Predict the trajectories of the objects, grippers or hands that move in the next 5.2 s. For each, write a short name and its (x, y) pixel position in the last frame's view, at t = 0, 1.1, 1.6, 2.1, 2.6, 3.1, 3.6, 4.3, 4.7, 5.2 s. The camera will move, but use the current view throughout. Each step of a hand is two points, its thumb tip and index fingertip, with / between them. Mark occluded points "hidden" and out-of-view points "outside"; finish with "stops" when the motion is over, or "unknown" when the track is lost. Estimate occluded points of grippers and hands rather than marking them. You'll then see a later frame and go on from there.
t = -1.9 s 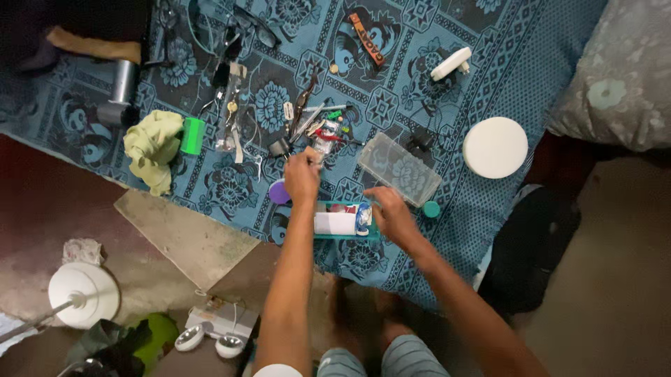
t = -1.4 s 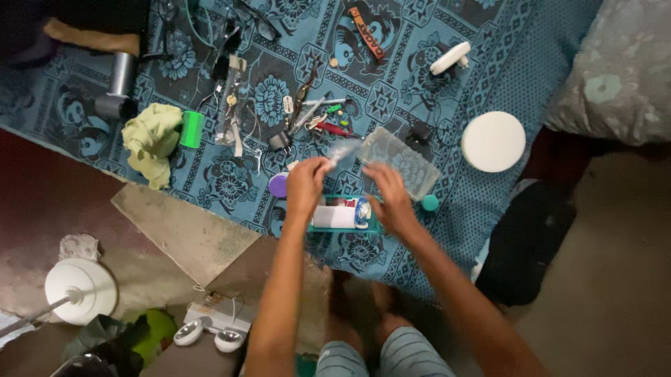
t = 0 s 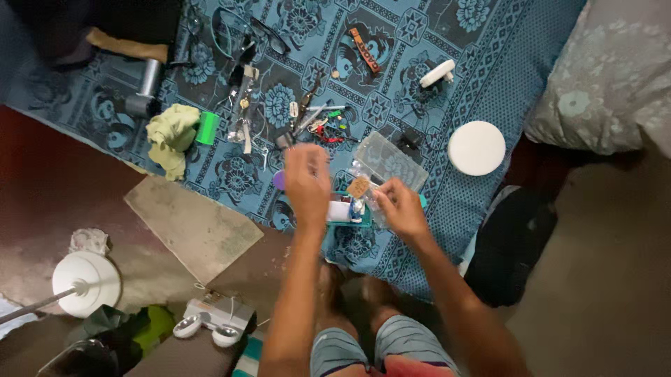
clear plastic packet: (369, 192) (372, 217) (359, 231) (294, 141) hidden hidden hidden hidden hidden hidden
tan packet label: (359, 186) hidden (345, 228) (287, 150) hidden hidden hidden hidden hidden hidden
left hand: (324, 159)/(320, 157) (369, 201)/(353, 181) (337, 210)/(324, 200) (151, 236)/(147, 224) outside outside outside outside outside outside
right hand: (375, 194)/(381, 195) (378, 215)/(377, 208) (359, 222)/(358, 217) (300, 146)/(296, 134) (47, 137)/(68, 155) outside outside outside outside outside

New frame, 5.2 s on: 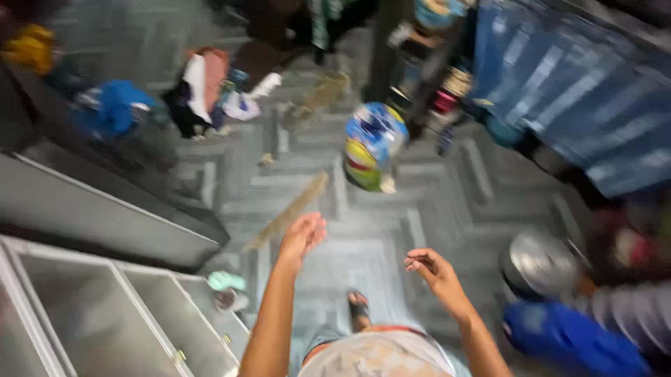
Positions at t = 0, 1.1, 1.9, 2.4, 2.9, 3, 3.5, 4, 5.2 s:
silver scissors: hidden hidden outside outside (338, 16) (334, 33) (325, 100) (379, 228) outside
left hand: (312, 222)/(318, 217) outside outside outside (328, 15)/(350, 13) (324, 31)/(344, 29) (321, 93)/(327, 103) (377, 217)/(376, 236) outside
right hand: (413, 265)/(409, 257) outside outside outside outside (301, 4)/(305, 8) (305, 92)/(310, 97) (330, 201)/(336, 206) outside

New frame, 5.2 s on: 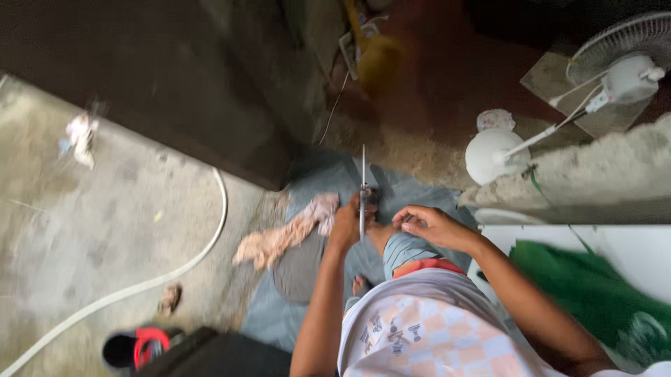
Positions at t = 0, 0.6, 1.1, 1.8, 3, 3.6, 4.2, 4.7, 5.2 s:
silver scissors: (363, 191) (422, 36) outside outside outside outside outside outside outside
left hand: (370, 216)/(365, 194) (424, 41)/(430, 32) outside outside outside outside outside outside outside
right hand: (402, 228)/(395, 224) (465, 5)/outside outside outside outside outside outside outside outside

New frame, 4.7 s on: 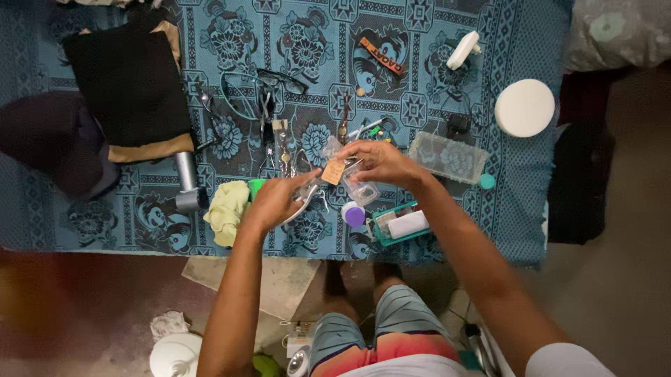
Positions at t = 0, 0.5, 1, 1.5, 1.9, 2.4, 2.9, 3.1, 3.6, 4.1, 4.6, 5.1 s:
clear plastic packet: (358, 182) (366, 181) (356, 172) (344, 163) (347, 174) (362, 201) (360, 200) (360, 198) (338, 159) (333, 148) (328, 138) (318, 146)
silver scissors: (312, 188) (324, 192) (321, 152) (309, 148) (327, 153) (342, 183) (329, 191) (320, 193) (298, 203) (282, 219) stops
tan packet label: (333, 171) (340, 178) (319, 105) (319, 105) (319, 105) (319, 105) (319, 105) (319, 105) (319, 105) (317, 105) (332, 111) (332, 114)
small red and white pack: hidden hidden hidden hidden hidden (349, 201) (345, 201) (337, 200) (312, 216) stops
left hand: (302, 202)/(318, 170) (321, 200)/(333, 171) (337, 172)/(328, 151) (324, 158)/(315, 145) (329, 169)/(325, 154) (351, 203)/(344, 191) (349, 203)/(339, 198) (339, 195)/(328, 196) (309, 215)/(298, 216) (293, 229)/(270, 219) (286, 234)/(273, 223) (280, 233)/(274, 223)
right hand: (353, 182)/(339, 160) (362, 188)/(342, 166) (349, 163)/(343, 139) (346, 169)/(352, 164) (356, 173)/(356, 167) (371, 200)/(368, 184) (374, 198)/(374, 186) (382, 191)/(380, 185) (349, 152)/(347, 151) (328, 127)/(327, 123) (333, 125)/(327, 122) (322, 128)/(320, 125)

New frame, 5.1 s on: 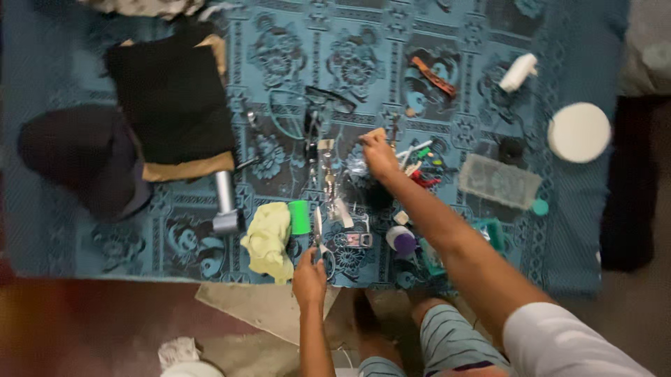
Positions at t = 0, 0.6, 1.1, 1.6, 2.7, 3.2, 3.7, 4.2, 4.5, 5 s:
clear plastic packet: (359, 168) (265, 178) stops
tan packet label: (377, 135) (283, 166) (288, 173) stops
red hair clip: (424, 179) (424, 179) (424, 179) (424, 179) (424, 179) (424, 172) (419, 182) (432, 191) (428, 192) (410, 264)
white hair clip: (412, 170) (412, 170) (412, 170) hidden hidden (398, 158) (400, 161) (380, 173) (380, 182) hidden
left hand: (320, 261)/(313, 249) (312, 256)/(311, 247) (396, 188)/(396, 180) (421, 158)/(421, 155) (405, 173)/(404, 166) (394, 157)/(395, 160) (394, 159)/(398, 162) (374, 173)/(379, 174) (375, 181)/(379, 183) (357, 252)/(338, 237)
right hand: (364, 150)/(362, 146) (284, 184)/(278, 168) (452, 192)/(449, 185) (474, 204)/(470, 199) (457, 200)/(454, 196) (446, 190)/(440, 184) (425, 198)/(416, 182) (440, 188)/(435, 193) (436, 192)/(432, 197) (434, 211)/(432, 207)

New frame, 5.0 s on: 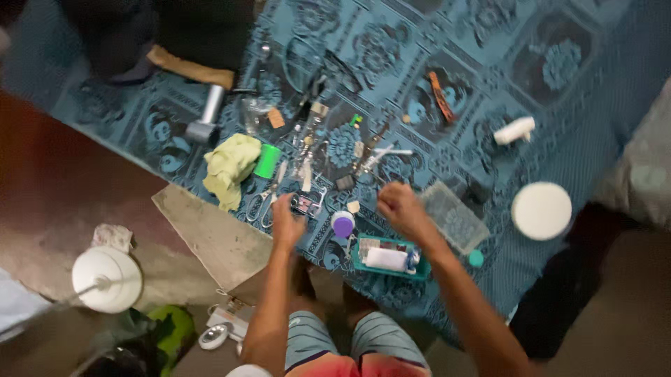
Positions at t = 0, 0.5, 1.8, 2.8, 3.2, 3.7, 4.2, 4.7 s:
red hair clip: (330, 228) (258, 285) hidden hidden hidden hidden hidden hidden
black charger with cord: (345, 182) (345, 182) (345, 182) (345, 182) (345, 182) (344, 206) (343, 238) (385, 322)
left hand: (302, 216)/(292, 194) (252, 297)/(256, 282) outside (374, 235)/(375, 226) (373, 212)/(371, 213) (402, 180)/(406, 171) (364, 252)/(339, 203) (410, 333)/(387, 304)
right hand: (379, 207)/(379, 203) (255, 295)/(260, 291) outside (417, 257)/(413, 249) (418, 232)/(415, 223) (375, 203)/(382, 155) (386, 239)/(402, 238) (394, 314)/(402, 321)

